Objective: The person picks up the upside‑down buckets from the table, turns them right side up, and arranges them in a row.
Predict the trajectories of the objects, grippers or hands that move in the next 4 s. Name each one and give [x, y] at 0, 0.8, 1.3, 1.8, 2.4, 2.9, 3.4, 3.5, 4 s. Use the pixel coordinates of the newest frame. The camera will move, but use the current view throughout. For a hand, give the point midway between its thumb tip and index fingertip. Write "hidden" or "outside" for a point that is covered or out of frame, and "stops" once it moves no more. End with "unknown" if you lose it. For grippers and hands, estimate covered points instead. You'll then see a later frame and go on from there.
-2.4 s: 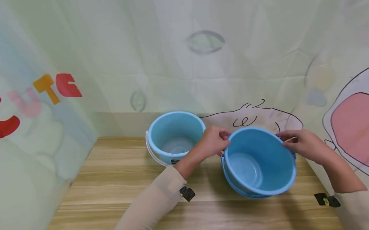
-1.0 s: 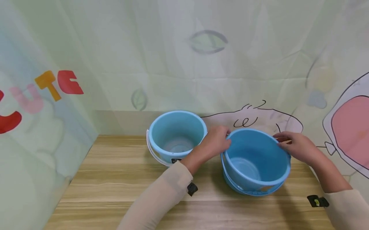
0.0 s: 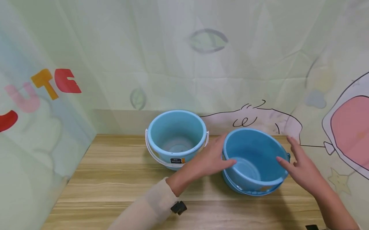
darker blue plastic bucket with blue handle: [255, 162] [253, 161] [250, 156] [248, 151] [247, 147] [246, 144] [246, 144] [247, 145] hidden
left hand: [227, 146] [223, 148] [219, 144] [217, 140] [217, 135] stops
right hand: [273, 145] [271, 151] [268, 146] [265, 142] [264, 138] stops

